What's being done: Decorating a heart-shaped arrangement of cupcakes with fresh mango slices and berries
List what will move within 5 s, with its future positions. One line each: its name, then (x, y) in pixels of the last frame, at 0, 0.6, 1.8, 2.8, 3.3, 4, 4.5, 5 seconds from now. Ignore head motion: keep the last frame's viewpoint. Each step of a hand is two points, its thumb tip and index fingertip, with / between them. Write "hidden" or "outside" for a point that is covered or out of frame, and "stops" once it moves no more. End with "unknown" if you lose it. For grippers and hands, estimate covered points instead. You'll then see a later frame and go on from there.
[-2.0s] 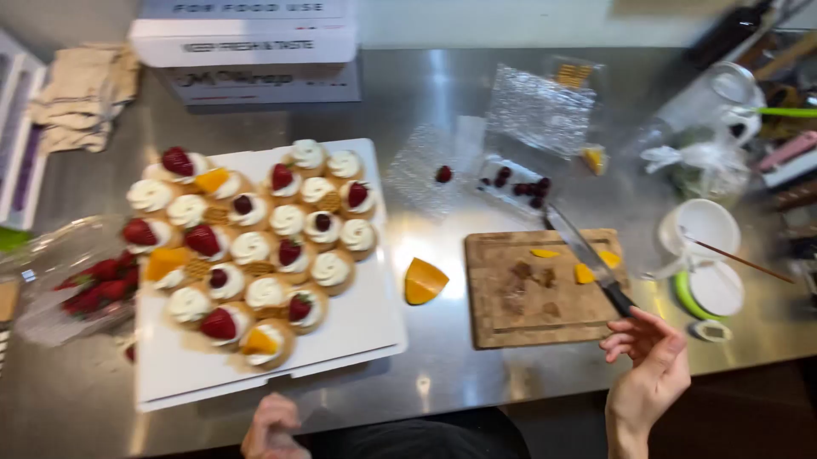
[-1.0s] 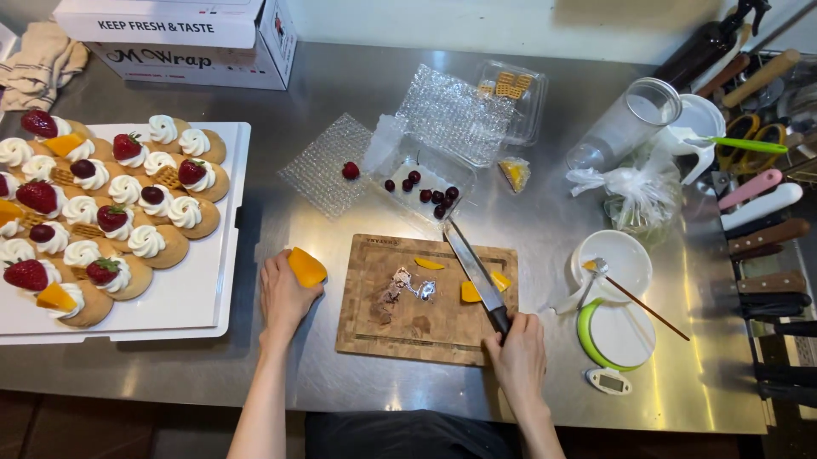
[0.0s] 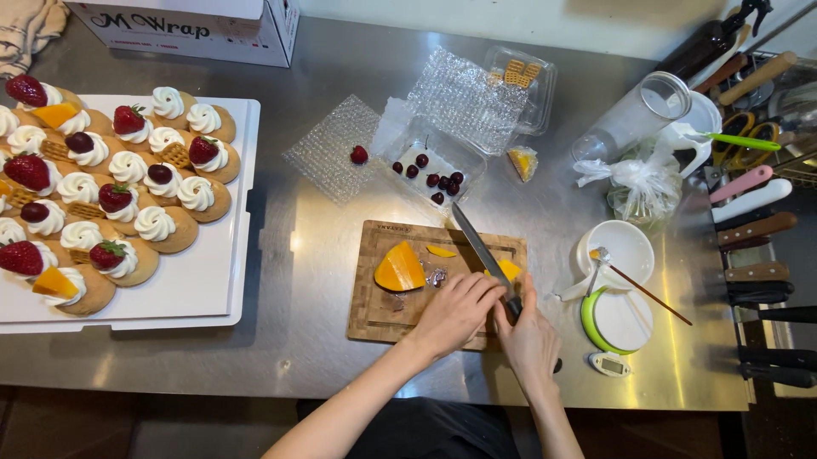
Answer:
black-handled kitchen knife: (492, 265) (424, 284) (427, 313) (433, 265) (389, 278) (392, 261) (391, 274) (383, 281)
large mango wedge: (400, 268) (396, 273) (380, 264) (324, 239) stops
mango slice piece: hidden hidden (410, 265) (425, 236) (423, 247) (427, 253) (429, 266) (426, 261)
left hand: (488, 306)/(504, 288) (405, 299)/(387, 253) (394, 280)/(383, 248) (418, 232)/(427, 233) (405, 212)/(421, 222) (412, 210)/(421, 227) (378, 195)/(423, 237) (364, 191)/(417, 231)
right hand: (498, 306)/(528, 277) (444, 331)/(452, 344) (445, 350)/(461, 359) (472, 314)/(465, 278) (444, 311)/(441, 269) (459, 299)/(453, 260) (466, 308)/(454, 264) (467, 313)/(454, 266)

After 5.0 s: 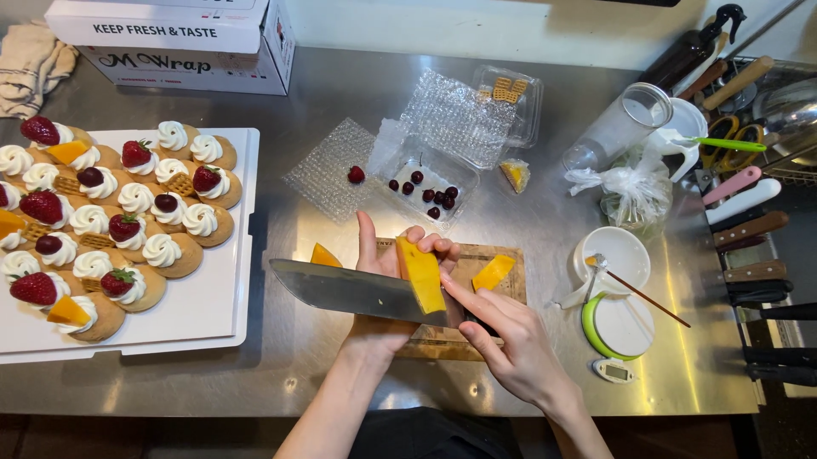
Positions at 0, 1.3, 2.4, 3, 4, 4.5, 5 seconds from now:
black-handled kitchen knife: (380, 296) (387, 267) (496, 287) (435, 310) (433, 324) (427, 324) (493, 284)
mango peel strip: hidden (435, 302) (482, 296) stops
mango slice piece: (420, 275) (409, 314) (407, 277) (407, 274) (405, 276) (407, 274) (419, 273)
left hand: (359, 211)/(409, 247) (363, 227)/(431, 281) (413, 292)/(408, 265) (404, 295)/(403, 275) (393, 299)/(392, 280) (394, 299)/(394, 280) (395, 296)/(397, 275)
right hand: (462, 324)/(448, 279) (470, 305)/(449, 271) (507, 288)/(501, 326) (458, 352)/(469, 363) (455, 366)/(467, 378) (447, 355)/(460, 370) (490, 327)/(506, 297)

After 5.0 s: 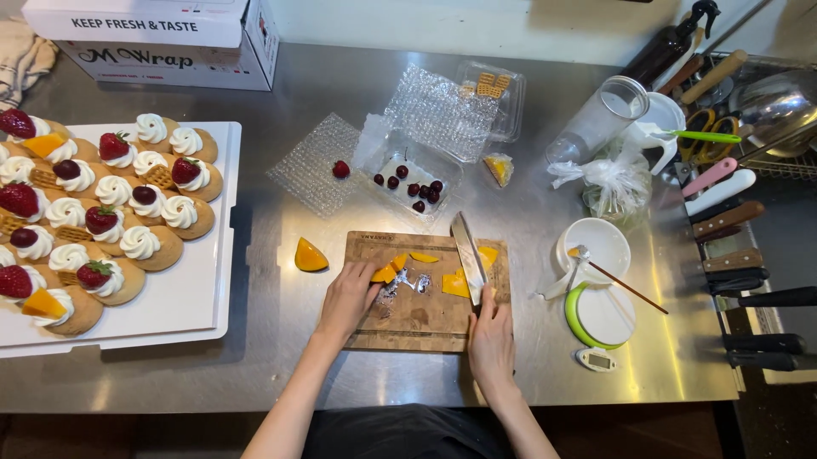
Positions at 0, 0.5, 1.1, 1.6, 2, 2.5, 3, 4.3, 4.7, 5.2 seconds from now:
thin wooden glazing brush: (620, 283) (620, 283) (627, 263) (633, 238) (491, 272) (483, 275) (474, 305) (602, 271) hidden hidden
small mango chunk: (382, 275) (376, 293) (379, 306) (393, 281) (412, 273) (396, 261) (398, 259) (305, 292) (49, 300) outside
left hand: (378, 288)/(379, 267) (373, 309)/(383, 291) (387, 311)/(382, 294) (385, 265)/(404, 265) (395, 254)/(428, 243) (384, 251)/(398, 228) (380, 248)/(401, 225) (286, 290)/(306, 263) (51, 317)/(68, 269) outside
right hand: (472, 317)/(488, 287) (440, 296)/(441, 280) (668, 268)/(648, 267) (693, 242)/(668, 245) (545, 275)/(522, 281) (548, 302)/(523, 299) (535, 327)/(507, 321) (583, 259)/(586, 267) (61, 321)/(61, 289) outside

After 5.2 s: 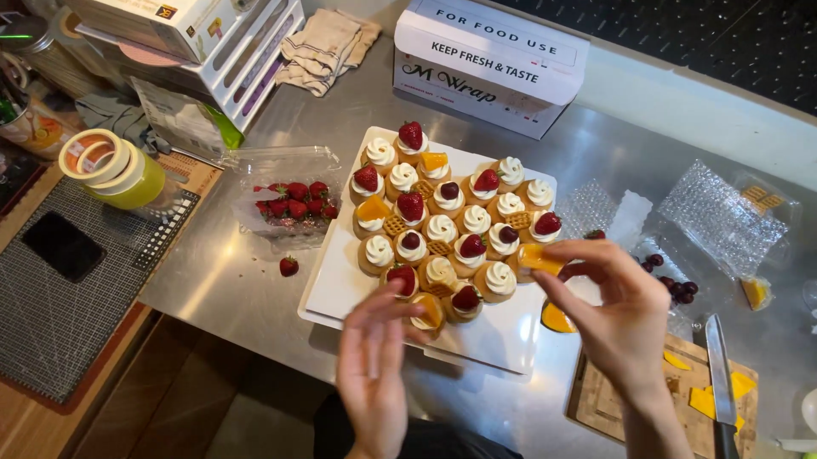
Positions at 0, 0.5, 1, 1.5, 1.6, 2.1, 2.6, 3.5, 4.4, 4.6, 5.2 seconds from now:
small mango chunk: (541, 260) (456, 209) (443, 214) (475, 240) (451, 256) (458, 228) (432, 226) (445, 229) stops
oblong mango chunk: (643, 371) (643, 371) (643, 371) (643, 371) (643, 371) (643, 371) (643, 371) (643, 371) (649, 375) (653, 380) (676, 366)
left hand: (395, 326)/(393, 297) (252, 304)/(249, 285) (267, 296)/(264, 279) (278, 296)/(277, 281) (279, 299)/(278, 283) (278, 316)/(275, 298) (280, 309)/(276, 294) (284, 332)/(282, 309) (656, 388)/(649, 361) (652, 394)/(659, 372) (697, 383)/(678, 353)
right hand: (535, 283)/(547, 252) (454, 222)/(454, 202) (445, 224)/(444, 205) (475, 253)/(478, 232) (451, 270)/(454, 251) (453, 242)/(459, 225) (433, 237)/(436, 220) (695, 259)/(676, 244) outside outside outside

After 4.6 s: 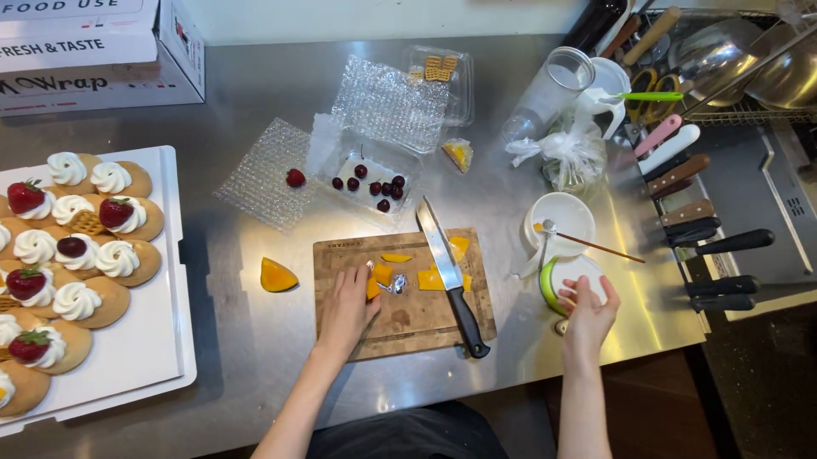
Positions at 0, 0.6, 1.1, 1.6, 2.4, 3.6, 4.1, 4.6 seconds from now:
thin wooden glazing brush: (591, 245) (597, 225) (463, 257) (431, 249) (476, 260) hidden (574, 246) (574, 246)
oblong mango chunk: (373, 288) (362, 272) (368, 299) (368, 305) (369, 291) (291, 331) (134, 373) (23, 393)
left hand: (377, 301)/(370, 279) (376, 278)/(363, 257) (350, 296)/(361, 272) (381, 312)/(375, 293) (368, 305)/(371, 277) (267, 346)/(276, 316) (80, 399)/(97, 363) outside
right hand: (583, 276)/(598, 280) (628, 227)/(607, 229) (516, 239)/(486, 257) (451, 217)/(435, 244) (504, 262)/(482, 271) unknown

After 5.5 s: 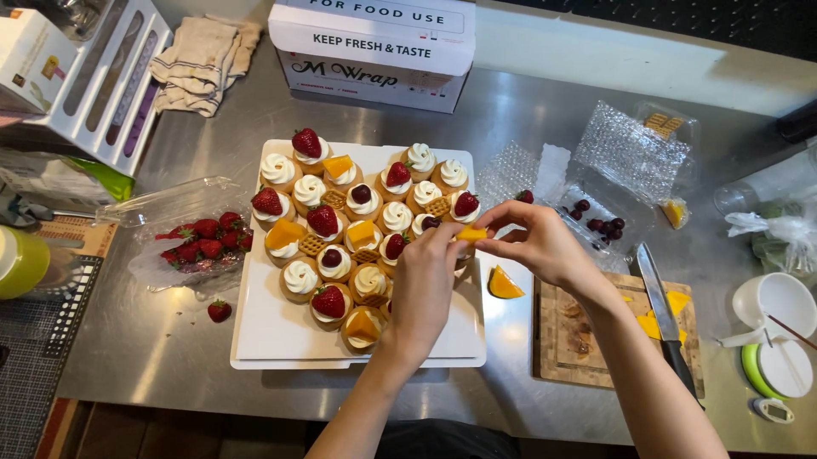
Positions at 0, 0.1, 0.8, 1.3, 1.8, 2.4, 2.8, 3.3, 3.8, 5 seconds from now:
thin wooden glazing brush: (792, 331) (792, 331) (792, 331) (792, 331) (792, 331) outside outside (808, 330) (781, 354) outside
mango slice piece: (606, 310) (606, 310) (606, 310) (606, 310) (615, 308) (625, 306) (602, 272) (672, 305) (689, 309) (706, 309)
left hand: (464, 246)/(466, 229) (461, 241)/(464, 230) (454, 242)/(454, 240) (537, 294)/(537, 266) (605, 324)/(612, 308) (627, 320)/(626, 309) (612, 281)/(608, 268) (673, 298)/(672, 291) (682, 303)/(692, 288) (718, 315)/(696, 280)
right hand: (477, 248)/(477, 225) (477, 244)/(474, 221) (473, 244)/(471, 225) (678, 302)/(673, 294) (787, 362)/(793, 373) outside outside outside outside outside

